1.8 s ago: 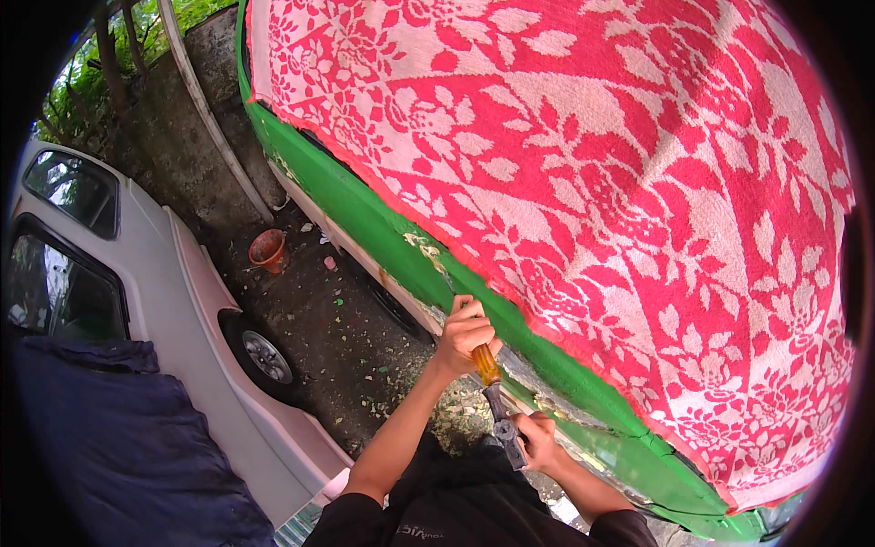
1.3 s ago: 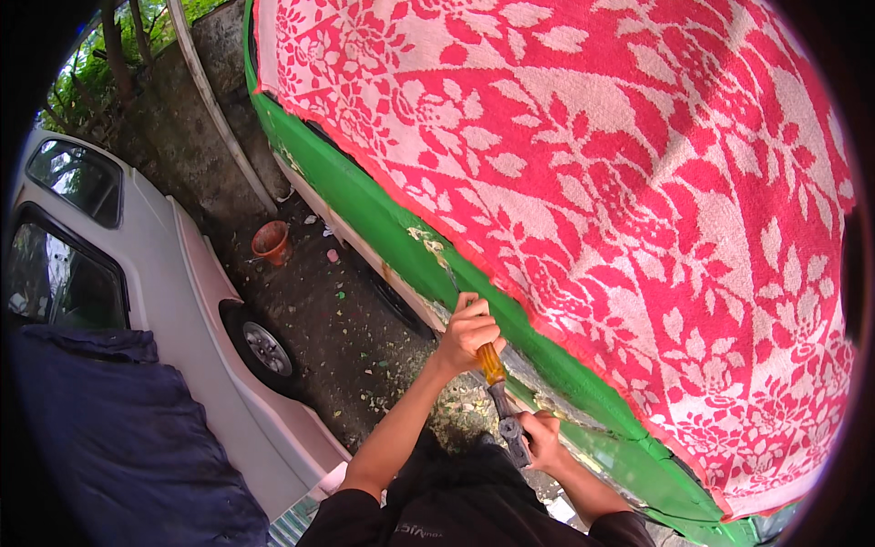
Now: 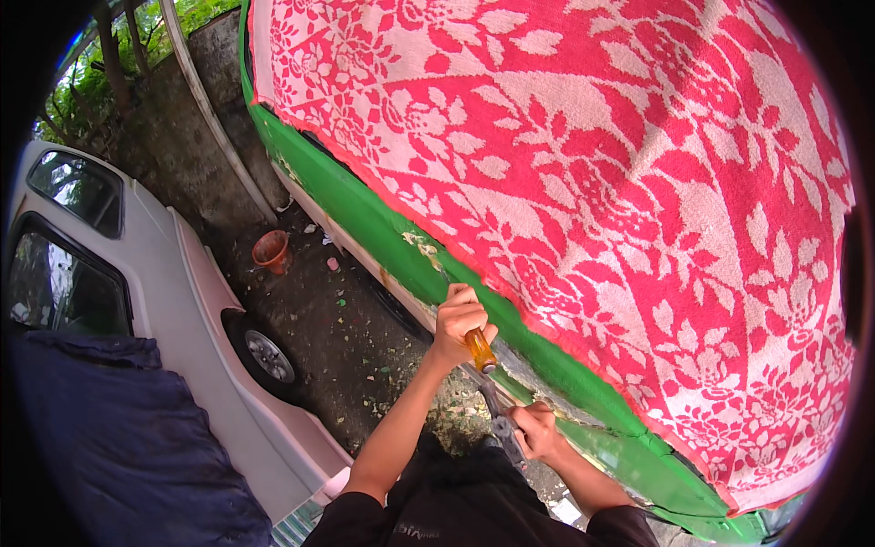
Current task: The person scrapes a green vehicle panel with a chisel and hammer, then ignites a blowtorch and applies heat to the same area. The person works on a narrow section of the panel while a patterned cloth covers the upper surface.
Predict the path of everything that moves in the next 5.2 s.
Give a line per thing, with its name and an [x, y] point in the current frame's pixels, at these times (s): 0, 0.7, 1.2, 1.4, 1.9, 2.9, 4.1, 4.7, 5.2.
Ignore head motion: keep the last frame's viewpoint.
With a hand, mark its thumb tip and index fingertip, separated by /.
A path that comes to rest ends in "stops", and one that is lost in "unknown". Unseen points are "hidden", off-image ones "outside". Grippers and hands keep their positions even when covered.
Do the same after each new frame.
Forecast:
chisel with amber-yellow handle: [476, 342] [481, 350] [482, 343] [481, 344] [467, 330] [479, 343] [454, 332] [468, 335] [468, 335]
metal hammer: [502, 427] [526, 435] [520, 430] [526, 442] [511, 414] [514, 426] [485, 404] [500, 427] [506, 444]

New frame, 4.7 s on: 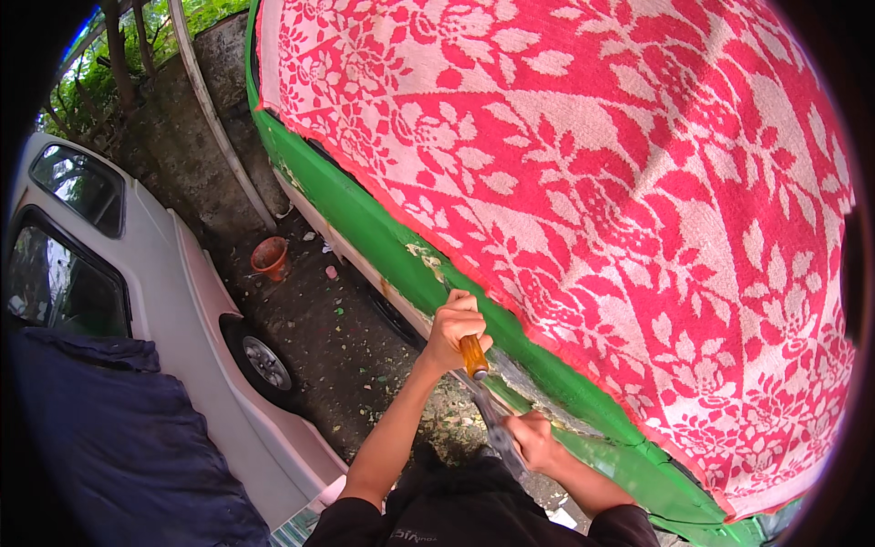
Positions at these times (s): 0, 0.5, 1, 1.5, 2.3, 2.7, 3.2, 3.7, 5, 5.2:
chisel with amber-yellow handle: [469, 346] [469, 346] [472, 345] [474, 343] [473, 349] [483, 348] [487, 342] [481, 332] [458, 328] [469, 347]
metal hammer: [500, 436] [507, 452] [512, 431] [529, 436] [519, 435] [524, 426] [533, 427] [541, 411] [534, 413] [523, 406]
left hand: [481, 336]/[464, 338] [482, 334]/[463, 335] [485, 335]/[465, 335] [487, 332]/[466, 333] [483, 335]/[463, 337] [494, 336]/[475, 338] [496, 334]/[476, 332] [494, 323]/[469, 323] [472, 325]/[451, 327] [481, 334]/[460, 338]
right hand: [501, 443]/[498, 436] [500, 449]/[496, 441] [506, 434]/[509, 432] [508, 439]/[513, 435] [505, 443]/[508, 430] [508, 443]/[507, 432] [521, 442]/[518, 432] [522, 421]/[525, 418] [515, 429]/[513, 425] [512, 424]/[511, 419]

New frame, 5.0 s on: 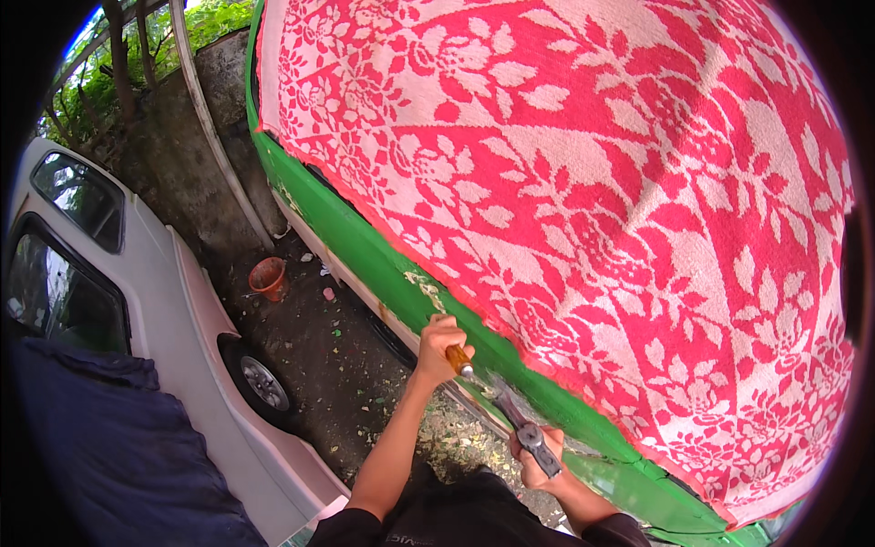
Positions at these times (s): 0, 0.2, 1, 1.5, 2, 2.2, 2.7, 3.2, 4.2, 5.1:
chisel with amber-yellow handle: [455, 356] [466, 374] [474, 375] [461, 381] [468, 380] [466, 379] [458, 378] [463, 376] [453, 376] [442, 367]
metal hammer: [530, 436] [519, 429] [521, 434] [515, 438] [506, 436] [504, 435] [518, 464] [515, 445] [498, 442] [485, 425]
left hand: [469, 352]/[448, 355] [477, 361]/[458, 366] [486, 358]/[466, 364] [479, 353]/[458, 369] [480, 354]/[462, 368] [482, 351]/[462, 366] [473, 352]/[454, 366] [478, 349]/[458, 363] [468, 352]/[448, 362] [459, 346]/[439, 356]
right hand: [512, 452]/[510, 448] [509, 447]/[507, 442] [509, 451]/[506, 446] [511, 456]/[506, 445] [509, 455]/[501, 444] [508, 454]/[502, 446] [513, 460]/[510, 452] [506, 464]/[506, 451] [496, 457]/[495, 449] [486, 445]/[492, 441]

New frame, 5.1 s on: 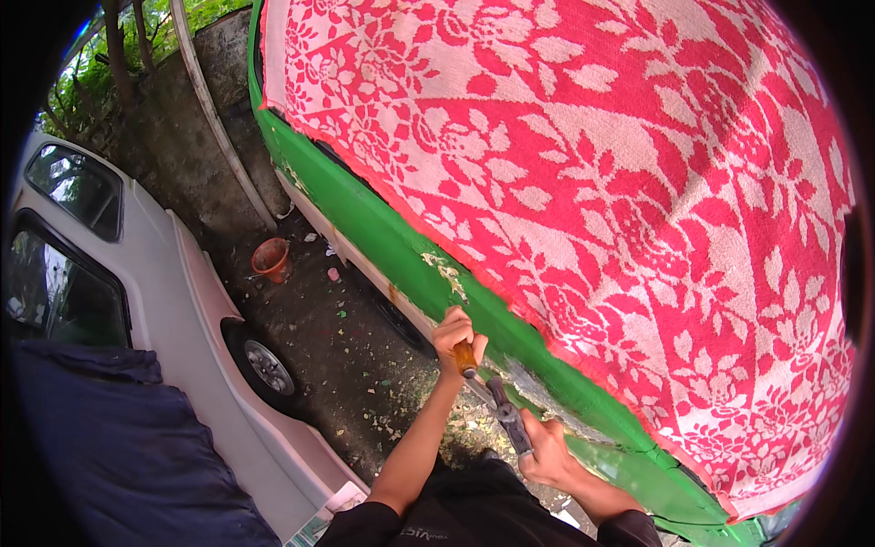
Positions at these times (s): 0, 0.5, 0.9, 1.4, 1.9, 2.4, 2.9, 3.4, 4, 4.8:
chisel with amber-yellow handle: [463, 353] [478, 369] [489, 371] [490, 374] [495, 377] [471, 369] [467, 369] [473, 368] [478, 368] [489, 369]
metal hammer: [509, 414] [512, 431] [532, 436] [531, 430] [535, 431] [500, 474] [490, 454] [491, 437] [503, 450] [536, 465]
left hand: [480, 331]/[460, 341] [497, 342]/[476, 356] [502, 349]/[484, 360] [504, 354]/[485, 363] [508, 356]/[489, 363] [487, 352]/[468, 355] [487, 351]/[466, 355] [491, 351]/[469, 356] [495, 350]/[474, 356] [500, 351]/[481, 358]
right hand: [510, 435]/[516, 430] [513, 446]/[516, 445] [526, 452]/[526, 447] [525, 447]/[524, 445] [531, 451]/[524, 440] [502, 466]/[507, 457] [495, 457]/[502, 451] [499, 453]/[502, 449] [505, 451]/[506, 446] [521, 456]/[521, 454]

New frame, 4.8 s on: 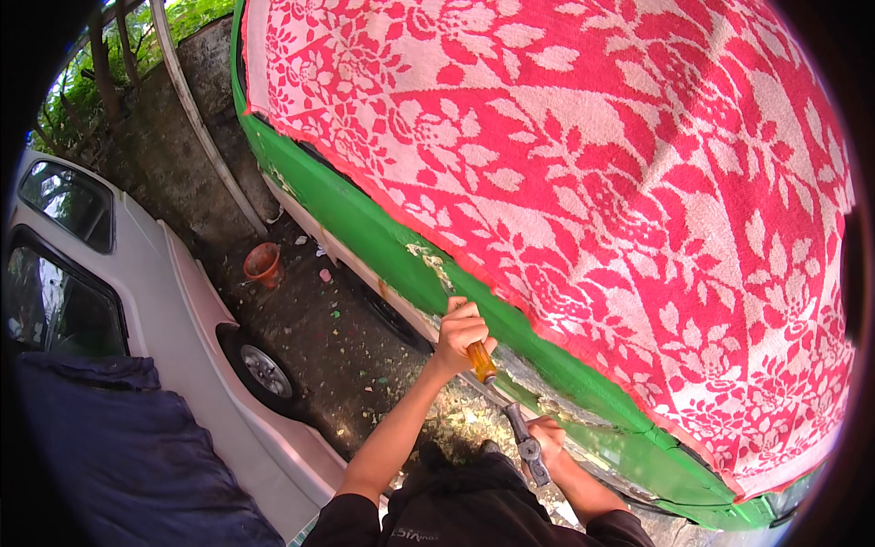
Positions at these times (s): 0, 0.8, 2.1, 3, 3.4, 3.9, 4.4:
chisel with amber-yellow handle: [477, 354] [471, 365] outside outside outside outside outside
metal hammer: [530, 449] [519, 429] [387, 532] [341, 537] [340, 533] stops
left hand: [488, 336]/[469, 344] [485, 349]/[466, 356] outside outside outside outside outside
right hand: [514, 440]/[514, 439] [510, 435]/[512, 431] [393, 545]/[399, 541] [342, 541]/[332, 541] [337, 542]/[328, 541] [336, 545]/[327, 544] outside

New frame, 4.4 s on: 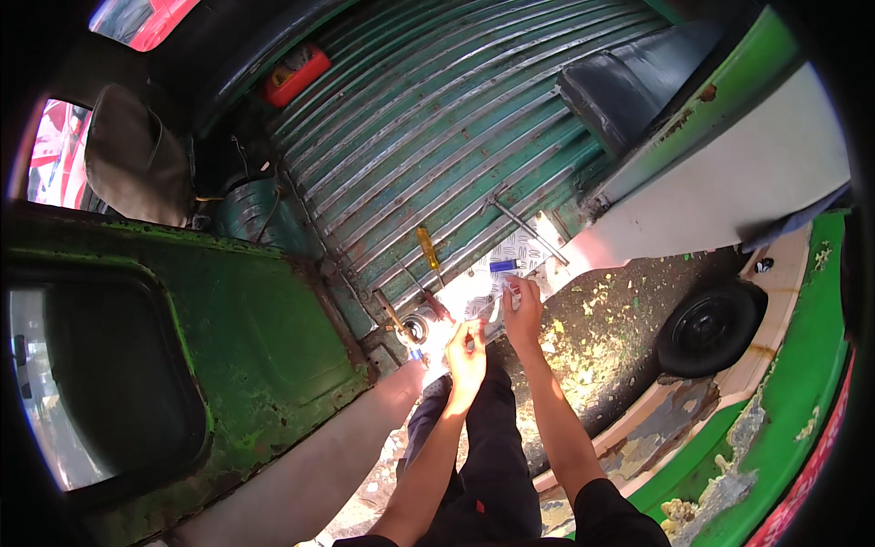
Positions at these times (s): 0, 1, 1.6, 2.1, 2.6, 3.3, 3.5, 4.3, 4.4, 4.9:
gas canister blowtorch: [414, 330] [418, 327] [420, 312] [504, 363] [681, 464] [736, 433] [739, 417] [764, 413] stops
blue lighter: [505, 265] [505, 265] [508, 264] [593, 346] [711, 436] [734, 477] [740, 465] [761, 447] stops
left hand: [477, 325]/[481, 320] [441, 334]/[409, 310] [439, 321]/[407, 299] [506, 376]/[495, 346] [639, 461]/[659, 428] [701, 435]/[719, 405] [705, 423]/[721, 390] [728, 421]/[746, 383] stops
right hand: [506, 290]/[509, 278] [482, 307]/[484, 295] [510, 273]/[512, 259] [578, 348]/[596, 337] [698, 434]/[708, 423] [729, 457]/[727, 455] [741, 440]/[728, 441] [759, 424]/[746, 432] stops

